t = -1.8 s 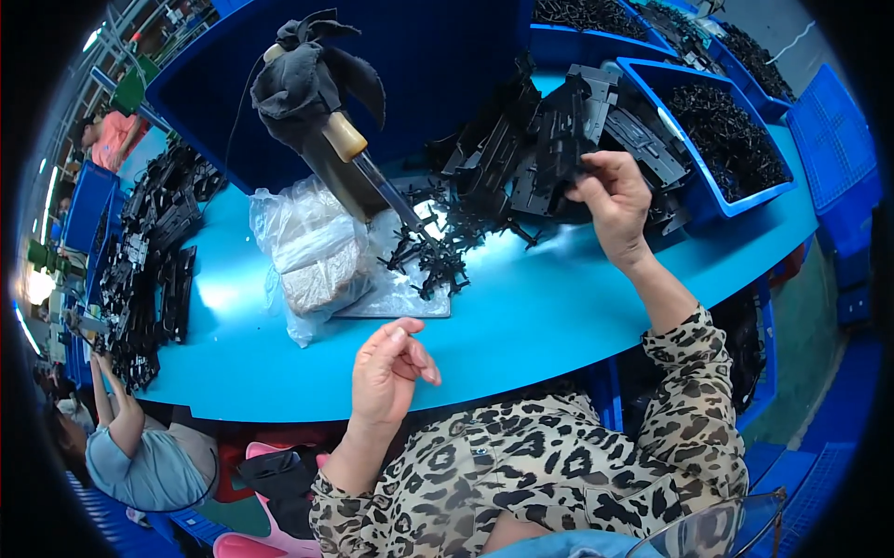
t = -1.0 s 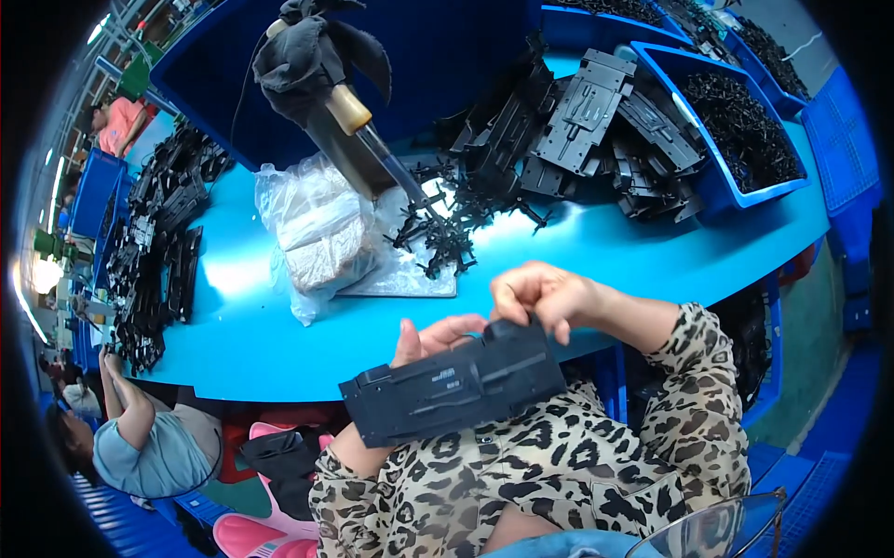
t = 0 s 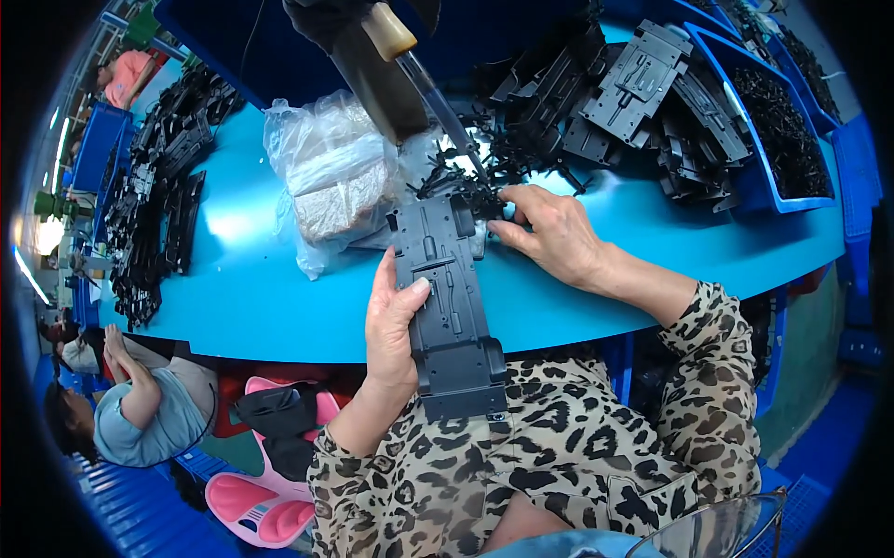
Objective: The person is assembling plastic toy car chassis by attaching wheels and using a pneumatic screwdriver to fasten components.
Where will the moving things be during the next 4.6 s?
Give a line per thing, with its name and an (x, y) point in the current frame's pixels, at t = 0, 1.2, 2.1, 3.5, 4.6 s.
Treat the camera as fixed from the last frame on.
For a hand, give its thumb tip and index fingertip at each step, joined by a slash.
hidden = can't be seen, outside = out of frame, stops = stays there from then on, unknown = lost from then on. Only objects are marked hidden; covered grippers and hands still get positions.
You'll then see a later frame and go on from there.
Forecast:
black plastic toy car chassis: (448, 303) (486, 313) (497, 326) (501, 333) (488, 335)
small black plastic axle piece: hidden (536, 201) (493, 245) (501, 252) (481, 258)
left hand: (426, 282)/(411, 240) (480, 294)/(451, 236) (503, 299)/(469, 236) (493, 285)/(476, 246) (464, 269)/(460, 251)
right hand: (506, 226)/(508, 194) (551, 203)/(542, 199) (520, 259)/(502, 237) (507, 265)/(497, 236) (513, 265)/(507, 247)

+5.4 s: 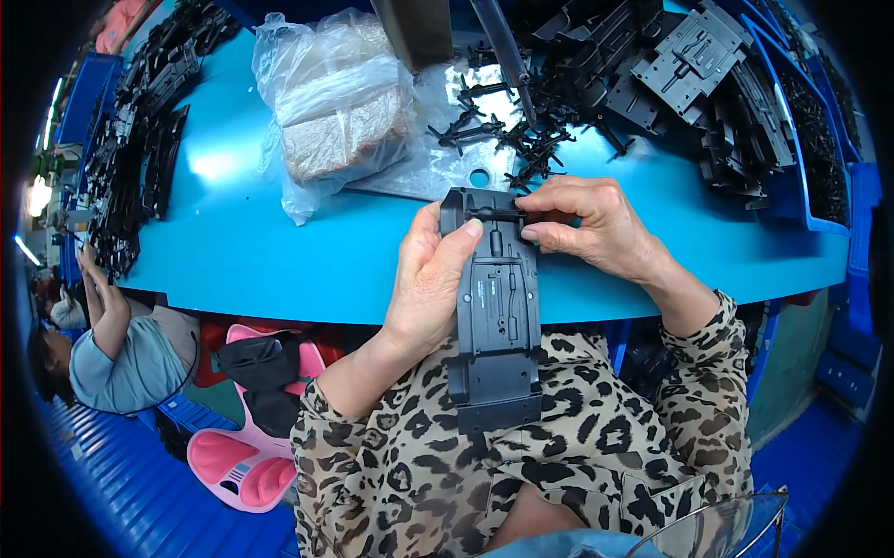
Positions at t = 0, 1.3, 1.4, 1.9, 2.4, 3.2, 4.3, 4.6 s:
black plastic toy car chassis: (496, 303) (514, 310) (524, 313) (569, 302) (553, 296) (541, 283) stops
left hand: (474, 224)/(478, 210) (500, 217)/(504, 198) (508, 218)/(505, 191) (536, 239)/(530, 195) (486, 223)/(506, 215) (467, 188)/(486, 194) (442, 157)/(475, 164) (446, 156)/(479, 163)
right hand: (536, 236)/(525, 208) (522, 270)/(527, 203) (521, 283)/(537, 202) (577, 204)/(559, 215) (572, 201)/(551, 204) (566, 171)/(565, 175) (569, 143)/(580, 157) (570, 143)/(572, 152)

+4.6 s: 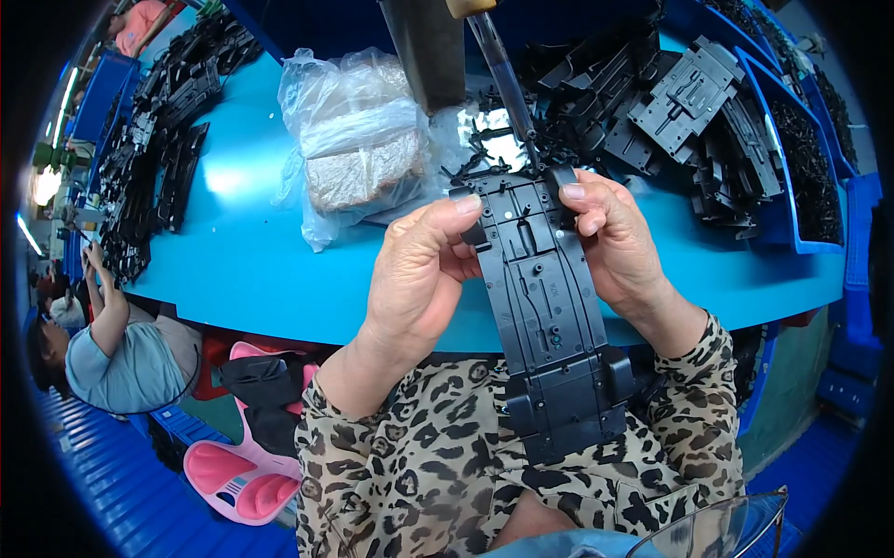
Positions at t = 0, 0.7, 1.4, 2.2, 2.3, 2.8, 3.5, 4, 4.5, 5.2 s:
black plastic toy car chassis: (543, 307) (540, 307) (540, 306) (543, 306) (544, 306) (547, 306) (546, 305) (532, 292) (524, 279) (507, 265)
left hand: (461, 198)/(489, 205) (464, 193)/(489, 198) (466, 194)/(487, 201) (466, 193)/(491, 203) (468, 193)/(490, 203) (475, 193)/(495, 211) (480, 188)/(497, 211) (468, 183)/(489, 196) (459, 159)/(478, 166) (457, 144)/(462, 143)
right hand: (569, 188)/(571, 195) (574, 188)/(567, 190) (571, 190)/(563, 192) (578, 193)/(568, 192) (577, 192)/(568, 194) (581, 191)/(571, 190) (591, 179)/(577, 188) (579, 179)/(571, 196) (576, 163)/(583, 190) (571, 152)/(566, 164)

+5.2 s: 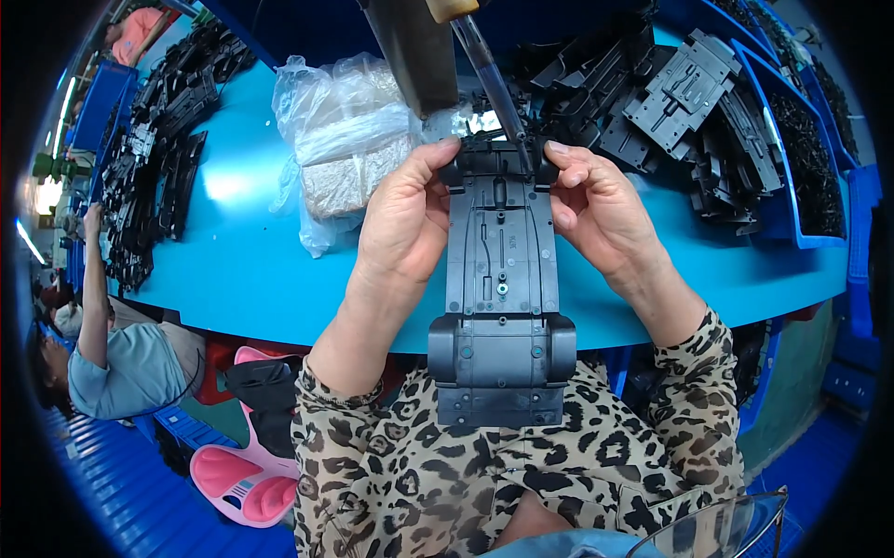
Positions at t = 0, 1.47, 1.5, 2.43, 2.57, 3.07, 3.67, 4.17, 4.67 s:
black plastic toy car chassis: (501, 268) (499, 265) (499, 266) (497, 263) (495, 264) (493, 263) (496, 267) (502, 265) (557, 294)
left hand: (448, 147)/(453, 146) (448, 143)/(456, 142) (448, 143)/(456, 142) (445, 141)/(449, 140) (445, 141)/(448, 141) (434, 142)/(454, 139) (433, 143)/(456, 141) (447, 148)/(452, 145) (477, 189)/(509, 199)
right hand: (563, 151)/(557, 164) (570, 149)/(561, 162) (570, 149)/(562, 162) (566, 145)/(567, 170) (567, 143)/(569, 171) (568, 145)/(562, 171) (570, 148)/(564, 171) (563, 147)/(560, 167) (588, 174)/(586, 196)

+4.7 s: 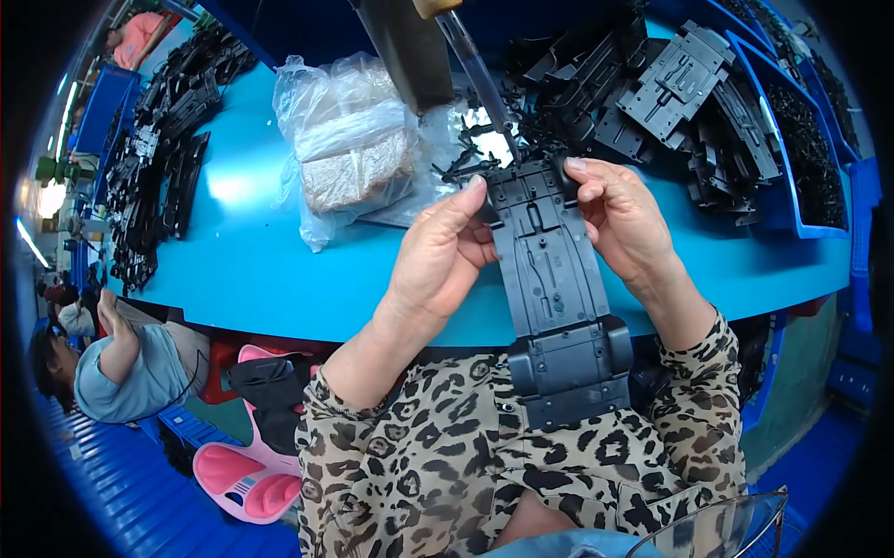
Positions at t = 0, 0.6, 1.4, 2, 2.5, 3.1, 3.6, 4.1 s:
black plastic toy car chassis: (552, 285) (580, 285) stops
left hand: (470, 181)/(503, 191) (485, 180)/(522, 188) (488, 173)/(526, 181) stops
right hand: (580, 164)/(579, 186) (608, 159)/(616, 189) (615, 150)/(620, 185) (615, 148)/(616, 181) (615, 153)/(612, 180) stops

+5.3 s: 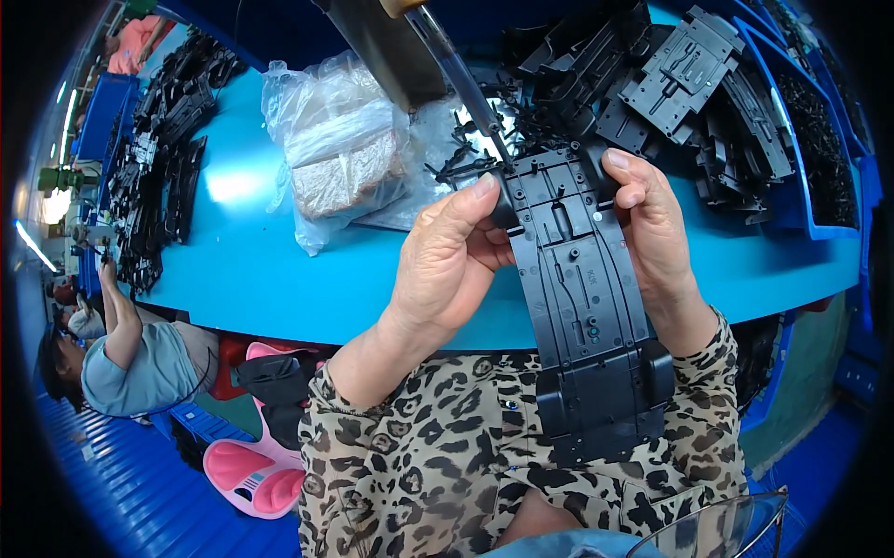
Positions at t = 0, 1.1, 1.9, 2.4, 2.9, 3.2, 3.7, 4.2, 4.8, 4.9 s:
black plastic toy car chassis: (581, 296) (572, 289) (560, 267) (560, 257) stops
left hand: (474, 176)/(521, 184) (471, 174)/(515, 182) (459, 147)/(499, 152) (459, 137)/(495, 143) stops
right hand: (622, 154)/(614, 179) (605, 153)/(610, 179) (600, 136)/(600, 160) (595, 129)/(593, 147) (598, 126)/(608, 156) (602, 124)/(609, 154) (601, 124)/(603, 147) (599, 122)/(605, 153) (601, 121)/(609, 159) (601, 121)/(608, 160)

